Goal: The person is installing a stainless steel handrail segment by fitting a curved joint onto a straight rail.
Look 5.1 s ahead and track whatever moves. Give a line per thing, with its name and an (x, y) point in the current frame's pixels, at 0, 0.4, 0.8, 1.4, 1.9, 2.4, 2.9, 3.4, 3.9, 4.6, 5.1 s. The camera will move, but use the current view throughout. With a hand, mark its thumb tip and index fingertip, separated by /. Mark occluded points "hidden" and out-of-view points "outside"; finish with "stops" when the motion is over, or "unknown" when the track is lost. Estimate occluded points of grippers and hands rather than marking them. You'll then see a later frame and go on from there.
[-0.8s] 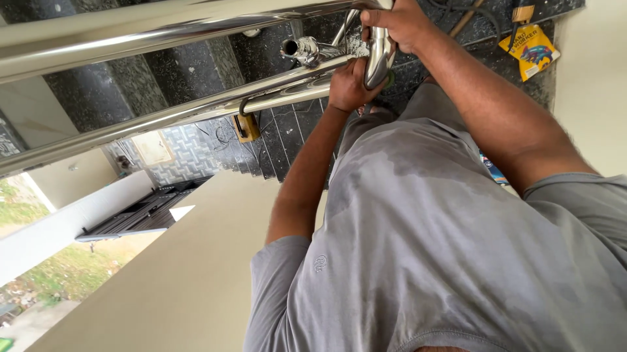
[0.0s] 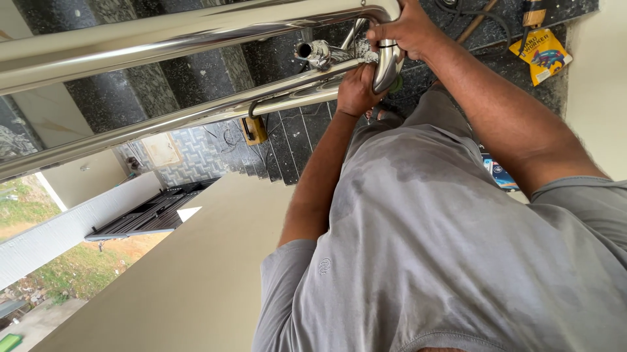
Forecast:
curved stainless steel handrail joint: (388, 66) (386, 68) (385, 70) (388, 62) (381, 57) (379, 57) (381, 65) (383, 66) (384, 66) (384, 63) (383, 60)
left hand: (387, 88)/(375, 67) (384, 84)/(374, 68) (384, 86)/(373, 68) (381, 80)/(374, 63) (376, 80)/(368, 63) (374, 82)/(367, 70) (375, 85)/(368, 69) (375, 86)/(370, 71) (375, 91)/(359, 65) (377, 90)/(364, 60) (373, 89)/(364, 59)
right hand: (368, 32)/(371, 2) (368, 37)/(365, 10) (368, 38)/(365, 11) (370, 29)/(369, 6) (360, 26)/(359, 2) (360, 32)/(359, 8) (363, 34)/(362, 8) (365, 33)/(364, 7) (365, 30)/(366, 4) (367, 23)/(373, 3) (365, 21)/(367, 1)

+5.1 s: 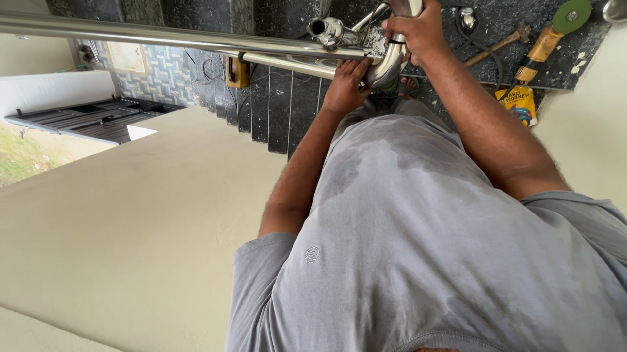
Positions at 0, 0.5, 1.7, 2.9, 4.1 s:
curved stainless steel handrail joint: (388, 66) (388, 66) (390, 76) (376, 62) (380, 54)
right hand: (387, 20)/(396, 0) (384, 22)/(390, 4) (378, 43)/(386, 3) (367, 29)/(377, 2) (376, 13)/outside

